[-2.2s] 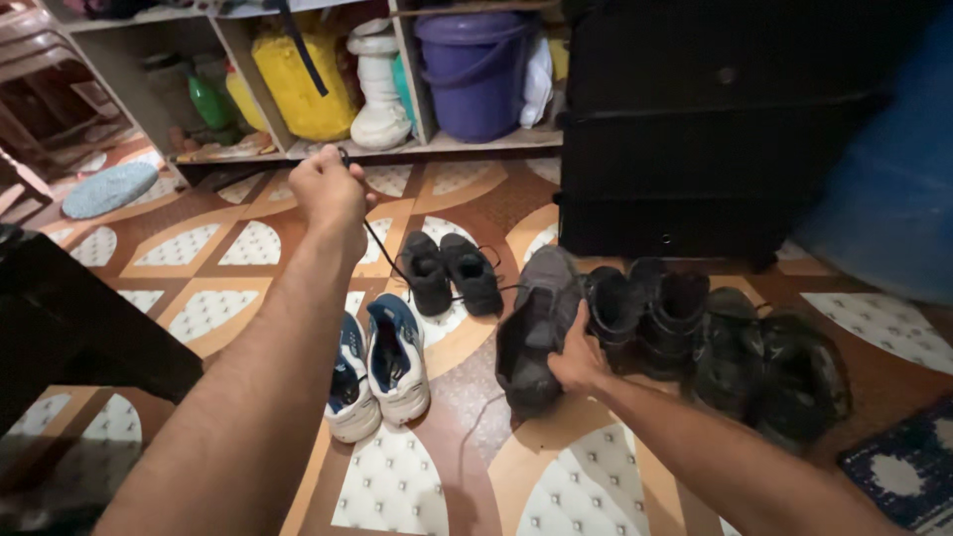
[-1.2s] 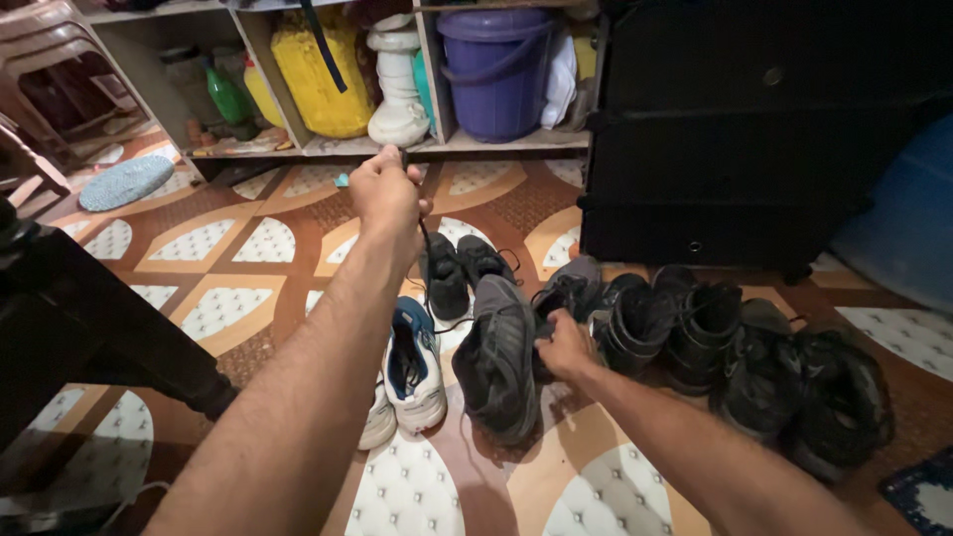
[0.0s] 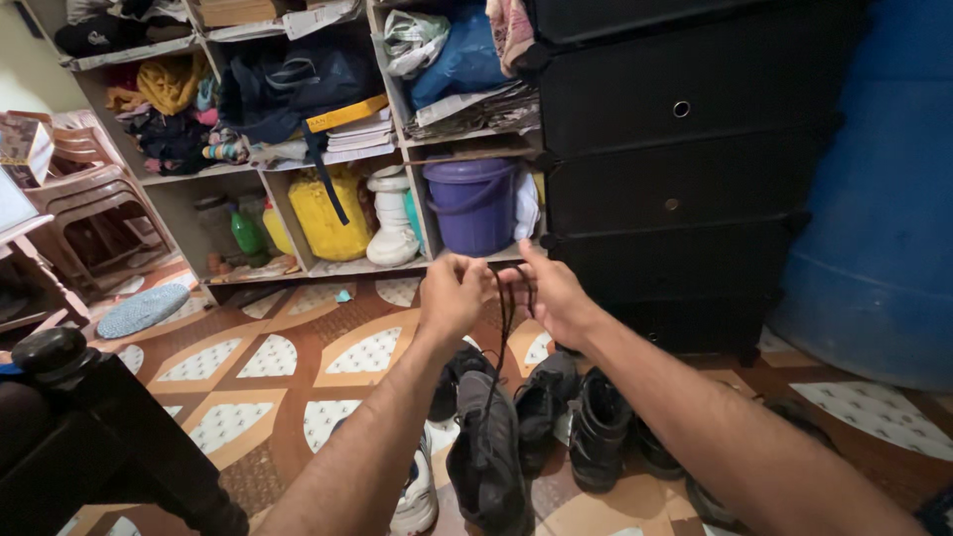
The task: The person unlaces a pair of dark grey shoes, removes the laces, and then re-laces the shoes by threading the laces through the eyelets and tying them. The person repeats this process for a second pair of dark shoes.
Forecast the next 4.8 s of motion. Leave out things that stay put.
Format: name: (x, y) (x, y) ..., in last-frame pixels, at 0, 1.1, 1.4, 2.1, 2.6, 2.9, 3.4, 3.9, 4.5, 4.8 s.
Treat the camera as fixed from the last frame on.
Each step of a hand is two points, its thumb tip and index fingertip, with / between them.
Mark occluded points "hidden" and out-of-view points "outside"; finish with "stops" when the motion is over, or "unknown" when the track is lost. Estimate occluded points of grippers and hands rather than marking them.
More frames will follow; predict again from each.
dark grey sneaker: (485, 450) (485, 450) (485, 450) (484, 462) (487, 469) (486, 473) (465, 463) (477, 470) (495, 482) (505, 478)
black shoelace: (502, 328) (454, 329) (437, 448) (468, 429) (474, 435) (475, 425) (461, 345) (497, 321) (498, 316) (506, 306)
left hand: (480, 260)/(481, 274) (420, 253)/(435, 264) (426, 324)/(433, 344) (469, 434)/(459, 439) (472, 437)/(465, 445) (465, 426)/(459, 442) (443, 304)/(446, 318) (448, 238)/(451, 249) (487, 184)/(497, 192) (481, 157)/(492, 165)
right hand: (524, 248)/(505, 278) (528, 300)/(525, 277) (511, 395)/(519, 388) (496, 420)/(495, 416) (498, 427)/(500, 422) (494, 408)/(503, 421) (488, 312)/(481, 296) (496, 248)/(494, 236) (527, 201)/(524, 196) (546, 163)/(542, 159)

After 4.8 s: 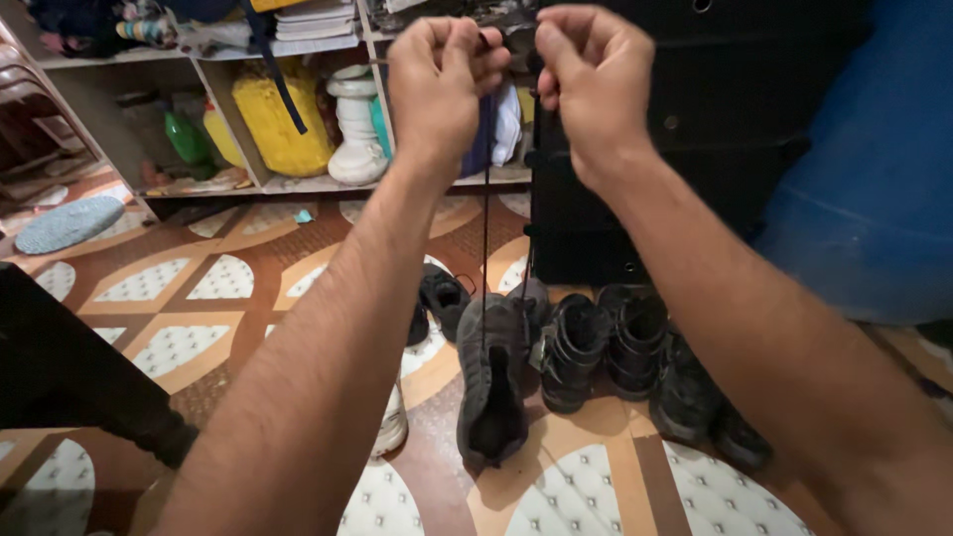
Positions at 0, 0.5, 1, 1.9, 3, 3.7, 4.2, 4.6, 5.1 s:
dark grey sneaker: (491, 378) (518, 369) (497, 367) (498, 364) (502, 365) (505, 361) (513, 368) (523, 330) (520, 282)
black shoelace: (485, 208) (451, 226) (387, 257) (496, 348) (482, 347) (453, 371) (359, 276) (373, 300) (456, 258)
left hand: (464, 19)/(475, 32) (347, 64)/(367, 66) (343, 158)/(362, 170) (491, 353)/(480, 345) (478, 338)/(478, 339) (440, 299)/(436, 312) (239, 218)/(269, 214) (370, 211)/(377, 224) (415, 211)/(435, 213)
right hand: (543, 29)/(537, 25) (619, 54)/(609, 60) (524, 265)/(511, 261) (511, 353)/(511, 349) (490, 345)/(492, 345) (519, 378)/(510, 328) (537, 374)/(551, 349) (540, 312)/(537, 307) (537, 238)/(535, 226)

